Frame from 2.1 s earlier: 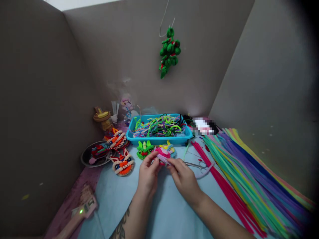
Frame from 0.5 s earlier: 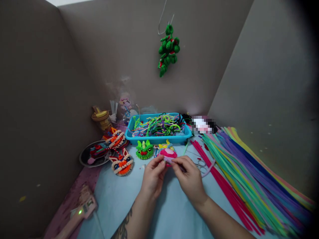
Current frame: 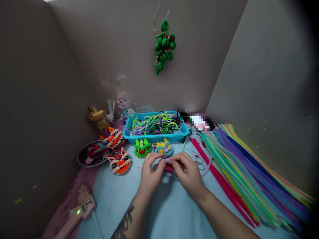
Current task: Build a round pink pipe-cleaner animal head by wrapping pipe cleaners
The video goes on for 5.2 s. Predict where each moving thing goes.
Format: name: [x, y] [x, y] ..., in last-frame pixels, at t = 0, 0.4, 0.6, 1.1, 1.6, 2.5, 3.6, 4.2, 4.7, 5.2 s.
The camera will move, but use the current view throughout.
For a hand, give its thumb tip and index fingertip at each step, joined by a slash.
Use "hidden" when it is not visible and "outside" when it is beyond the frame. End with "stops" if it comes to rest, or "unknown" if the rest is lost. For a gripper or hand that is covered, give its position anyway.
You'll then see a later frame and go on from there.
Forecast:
round pink pipe-cleaner head with pale pink strand: [168, 165] [170, 167] [169, 167] [168, 166] [166, 165] [164, 162] [170, 176] stops
left hand: [164, 160]/[166, 156] [169, 164]/[170, 165] [167, 162]/[169, 163] [167, 162]/[168, 160] [164, 161]/[167, 160] [164, 162]/[166, 160] [167, 164]/[169, 168] [170, 167]/[171, 173] [169, 165]/[170, 168] [170, 165]/[169, 171]
right hand: [173, 160]/[172, 164] [173, 161]/[171, 164] [171, 162]/[170, 164] [171, 162]/[168, 160] [170, 163]/[165, 160] [168, 164]/[164, 165] [175, 165]/[168, 164] [177, 166]/[169, 168] [175, 165]/[169, 164] [175, 165]/[170, 169]

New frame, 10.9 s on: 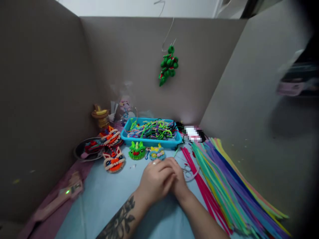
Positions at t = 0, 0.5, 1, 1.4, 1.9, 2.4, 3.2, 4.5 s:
round pink pipe-cleaner head with pale pink strand: hidden [160, 170] [159, 164] [153, 158] [152, 156] [155, 157] [143, 150] [145, 153]
left hand: [174, 176]/[179, 175] [157, 165]/[158, 161] [155, 158]/[159, 166] [150, 159]/[150, 156] [150, 158]/[148, 152] [150, 158]/[144, 150] [142, 153]/[138, 147] [142, 157]/[139, 150]
right hand: [163, 165]/[160, 167] [166, 162]/[162, 165] [166, 163]/[162, 163] [159, 167]/[155, 165] [160, 165]/[157, 164] [160, 163]/[159, 165] [167, 160]/[164, 160] [171, 157]/[169, 158]

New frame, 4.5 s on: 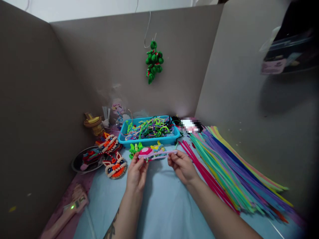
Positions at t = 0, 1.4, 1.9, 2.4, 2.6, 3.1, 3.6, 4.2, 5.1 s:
round pink pipe-cleaner head with pale pink strand: [146, 153] [154, 157] [156, 156] stops
left hand: [143, 158]/[139, 152] [148, 160]/[145, 154] [150, 160]/[146, 153] [148, 158]/[144, 153] [148, 159]/[144, 153] [149, 159]/[144, 154] [150, 158]/[146, 154] [149, 157]/[146, 153] [153, 159]/[149, 154]
right hand: [171, 154]/[170, 154] [167, 156]/[167, 155] [167, 157]/[166, 156] [167, 157]/[167, 152] [168, 155]/[171, 156] [166, 157]/[166, 157] [165, 158]/[164, 156] [165, 160]/[164, 157] [165, 160]/[161, 157]

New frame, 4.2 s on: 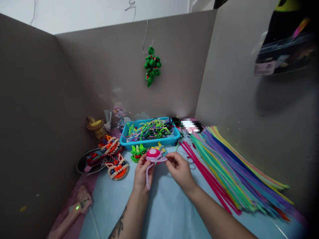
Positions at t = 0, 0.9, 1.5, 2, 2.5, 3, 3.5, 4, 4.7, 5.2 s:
left hand: [150, 158]/[147, 155] [154, 160]/[150, 155] [154, 160]/[149, 156] [150, 157]/[146, 155] [154, 161]/[148, 158] [158, 161]/[150, 160] [158, 162]/[153, 161] [158, 161]/[153, 158] [154, 159]/[148, 158] [154, 160]/[150, 156]
right hand: [166, 161]/[164, 157] [165, 161]/[162, 157] [160, 167]/[156, 160] [156, 191]/[146, 192] [161, 160]/[159, 161] [160, 161]/[162, 158] [160, 159]/[161, 158] [160, 160]/[162, 165] [159, 164]/[157, 164] [162, 158]/[161, 157]

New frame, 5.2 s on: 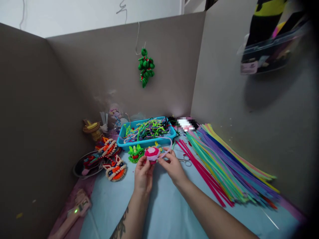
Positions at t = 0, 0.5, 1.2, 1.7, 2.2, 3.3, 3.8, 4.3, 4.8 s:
round pink pipe-cleaner head with pale pink strand: [153, 154] [154, 159] [153, 158] [154, 158] [154, 158] [153, 158] [152, 160] [155, 161] [156, 163]
right hand: [158, 158]/[158, 157] [157, 160]/[158, 162] [158, 160]/[156, 160] [159, 159]/[157, 160] [160, 159]/[159, 160] [161, 159]/[161, 161] [159, 163]/[160, 165] [162, 157]/[163, 159] [162, 157]/[164, 158]

